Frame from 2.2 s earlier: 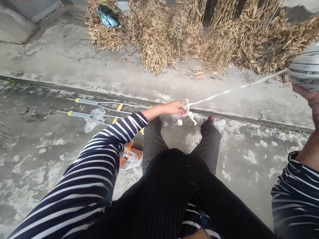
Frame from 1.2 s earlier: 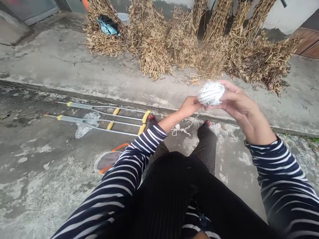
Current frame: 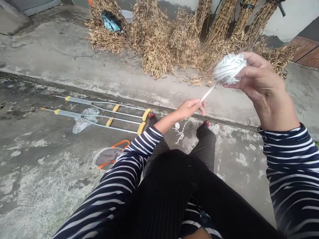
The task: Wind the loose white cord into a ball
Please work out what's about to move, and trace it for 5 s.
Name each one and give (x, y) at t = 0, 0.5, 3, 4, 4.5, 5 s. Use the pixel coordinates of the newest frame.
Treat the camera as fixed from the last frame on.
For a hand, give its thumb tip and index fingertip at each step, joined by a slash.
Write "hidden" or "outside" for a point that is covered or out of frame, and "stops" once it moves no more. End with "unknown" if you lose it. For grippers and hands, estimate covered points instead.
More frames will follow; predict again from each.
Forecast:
ball of white cord: (229, 69) (208, 91) (259, 115) (266, 111) (219, 119) (208, 122)
left hand: (206, 102)/(205, 108) (198, 107)/(195, 116) (191, 121)/(192, 124) (183, 106)/(184, 109) (185, 111)/(187, 109) (199, 110)/(198, 116)
right hand: (231, 78)/(236, 60) (204, 98)/(206, 89) (271, 118)/(258, 98) (269, 115)/(271, 96) (222, 121)/(220, 109) (211, 127)/(210, 113)

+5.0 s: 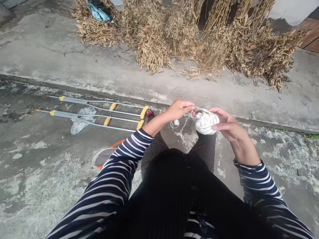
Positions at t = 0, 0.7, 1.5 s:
ball of white cord: (206, 123) (200, 125) (196, 119)
left hand: (197, 109)/(196, 115) (188, 104)/(183, 106) (183, 115)/(185, 118)
right hand: (210, 128)/(209, 112) (203, 132)/(201, 117) (198, 127)/(199, 108)

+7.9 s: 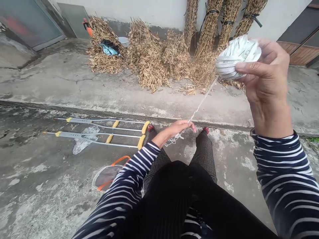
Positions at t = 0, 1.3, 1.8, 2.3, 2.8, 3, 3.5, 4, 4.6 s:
ball of white cord: (238, 58) (194, 110) (181, 126) (183, 131) (197, 115) (196, 114) (194, 115) (197, 118) (200, 110)
left hand: (193, 123)/(193, 129) (189, 134)/(188, 138) (179, 130)/(179, 135) (180, 126)/(181, 130) (180, 140)/(178, 144) (179, 134)/(180, 129) (188, 137)/(186, 141) (171, 120)/(173, 127) (191, 126)/(191, 122)
right hand: (233, 63)/(247, 39) (188, 115)/(194, 104) (179, 132)/(179, 122) (182, 139)/(179, 126) (191, 122)/(195, 110) (191, 120)/(193, 108) (191, 120)/(191, 110) (192, 123)/(195, 114) (196, 117)/(198, 105)

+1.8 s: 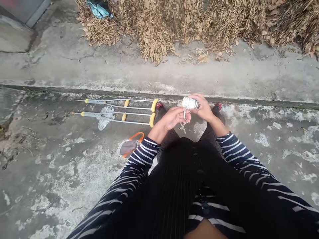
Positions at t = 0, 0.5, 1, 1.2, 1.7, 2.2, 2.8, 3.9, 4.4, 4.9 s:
ball of white cord: (189, 103) (191, 109) (209, 89) (207, 88) (205, 89) (209, 93) (214, 82) (213, 67) (210, 70) (215, 68)
left hand: (187, 108)/(187, 113) (188, 104)/(189, 108) (188, 119)/(187, 123) (187, 112)/(188, 107) (197, 115)/(195, 120) (175, 96)/(178, 105) (201, 103)/(201, 98) (197, 91)/(198, 84) (201, 101)/(200, 105) (187, 110)/(187, 108)
right hand: (187, 110)/(187, 99) (190, 118)/(186, 103) (201, 98)/(206, 83) (201, 96)/(204, 80) (201, 96)/(201, 83) (202, 99)/(207, 88) (207, 92)/(211, 74) (211, 78)/(206, 60) (206, 81)/(203, 65) (210, 79)/(209, 62)

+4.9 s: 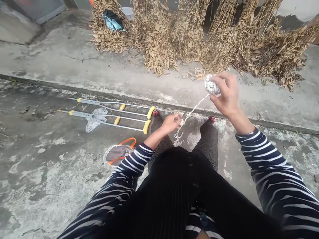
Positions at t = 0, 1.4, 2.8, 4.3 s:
ball of white cord: (212, 86) (197, 112) (204, 112) hidden
left hand: (185, 119)/(184, 117) (182, 82)/(190, 83) (195, 112)/(195, 115) (190, 84)/(188, 92)
right hand: (207, 94)/(207, 81) (195, 118)/(196, 104) (207, 119)/(207, 103) unknown

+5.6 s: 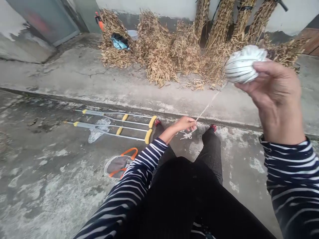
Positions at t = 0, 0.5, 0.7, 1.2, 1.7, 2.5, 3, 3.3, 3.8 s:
ball of white cord: (244, 65) (238, 63) (235, 63) (229, 61) (250, 57) (211, 84) (211, 84) (210, 81) (215, 84)
left hand: (196, 125)/(194, 128) (184, 134)/(180, 137) (179, 133)/(177, 135) (202, 99)/(202, 91) (199, 119)/(199, 125) (205, 98)/(205, 95) (201, 96)/(201, 97) (206, 104)/(205, 110) (201, 111)/(200, 117)

